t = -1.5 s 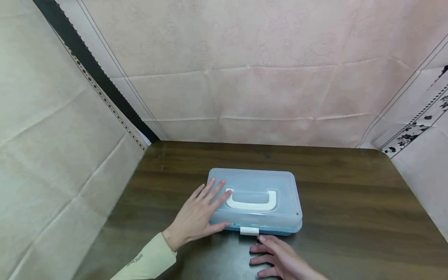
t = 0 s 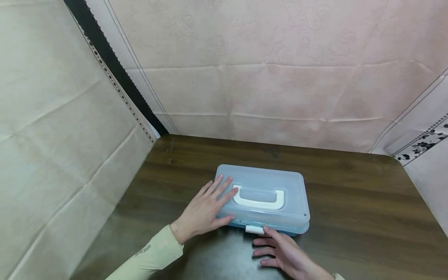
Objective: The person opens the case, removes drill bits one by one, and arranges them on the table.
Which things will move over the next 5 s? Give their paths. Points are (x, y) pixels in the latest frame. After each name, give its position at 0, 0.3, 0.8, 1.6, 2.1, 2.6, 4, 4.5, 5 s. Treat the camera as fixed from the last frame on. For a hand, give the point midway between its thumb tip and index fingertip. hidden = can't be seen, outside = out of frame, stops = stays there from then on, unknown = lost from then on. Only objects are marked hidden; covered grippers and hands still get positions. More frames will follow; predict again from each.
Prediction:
right hand: (260, 232) (259, 234) (259, 238) (259, 243) (260, 246) (261, 248) (328, 231) (313, 218) (298, 219)

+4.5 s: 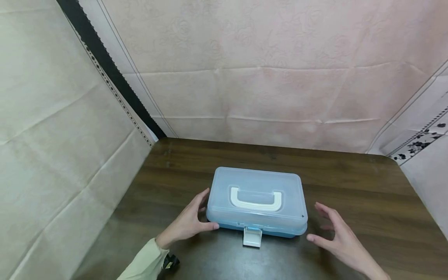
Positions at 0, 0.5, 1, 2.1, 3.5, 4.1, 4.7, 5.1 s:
left hand: (212, 206) (215, 206) (215, 206) (215, 205) (212, 195) (210, 187) (210, 177) (210, 170)
right hand: (310, 219) (295, 220) (294, 218) (294, 218) (299, 206) (302, 195) (306, 186) (304, 181)

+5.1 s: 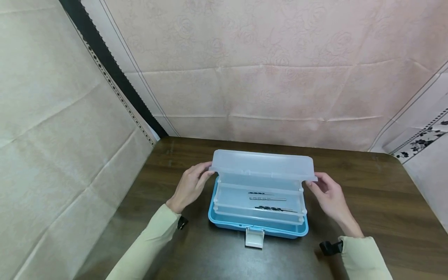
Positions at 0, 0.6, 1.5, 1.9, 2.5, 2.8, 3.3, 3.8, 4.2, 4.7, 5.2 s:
blue plastic case with translucent lid: (260, 194) (260, 191) (260, 188) (260, 186) (260, 185) (260, 185) (260, 185) (261, 185) (261, 186) stops
left hand: (212, 169) (213, 166) (215, 163) (216, 162) (217, 163) (217, 163) (218, 163) (219, 164) (220, 164) (221, 166) (221, 168)
right hand: (306, 179) (305, 174) (303, 167) (301, 169) (301, 169) (299, 170) (298, 170) (299, 171) (299, 171) (299, 174) (299, 176)

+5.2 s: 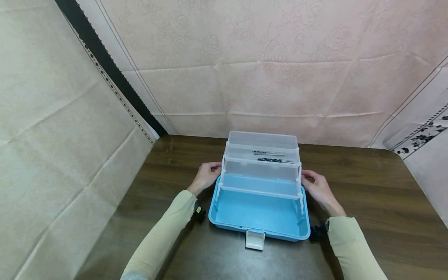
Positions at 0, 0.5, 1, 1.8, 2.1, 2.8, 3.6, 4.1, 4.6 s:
left hand: (221, 166) (221, 166) (220, 166) (226, 171) (235, 183) (245, 197) unknown
right hand: (298, 173) (298, 173) (300, 172) (306, 156) (301, 152) (287, 153) (282, 157) stops

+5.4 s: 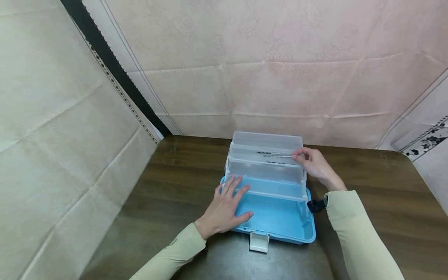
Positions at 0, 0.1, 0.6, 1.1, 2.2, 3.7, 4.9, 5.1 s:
silver drill bit: (279, 156) (281, 156) (289, 156) (294, 156) (294, 158) (312, 149) (322, 153) (322, 154)
right hand: (291, 156) (293, 155) (302, 153) (308, 155) (305, 157) (321, 144) (322, 146) (322, 147)

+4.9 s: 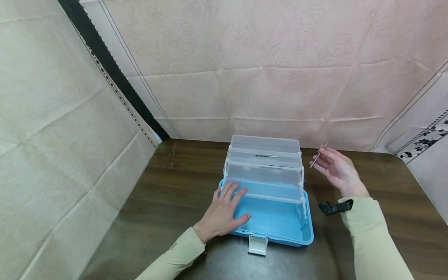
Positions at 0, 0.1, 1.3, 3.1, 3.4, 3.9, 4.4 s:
silver drill bit: (318, 156) (319, 157) (326, 168) (324, 189) (324, 191) stops
right hand: (319, 149) (319, 149) (323, 161) (323, 183) (323, 185) stops

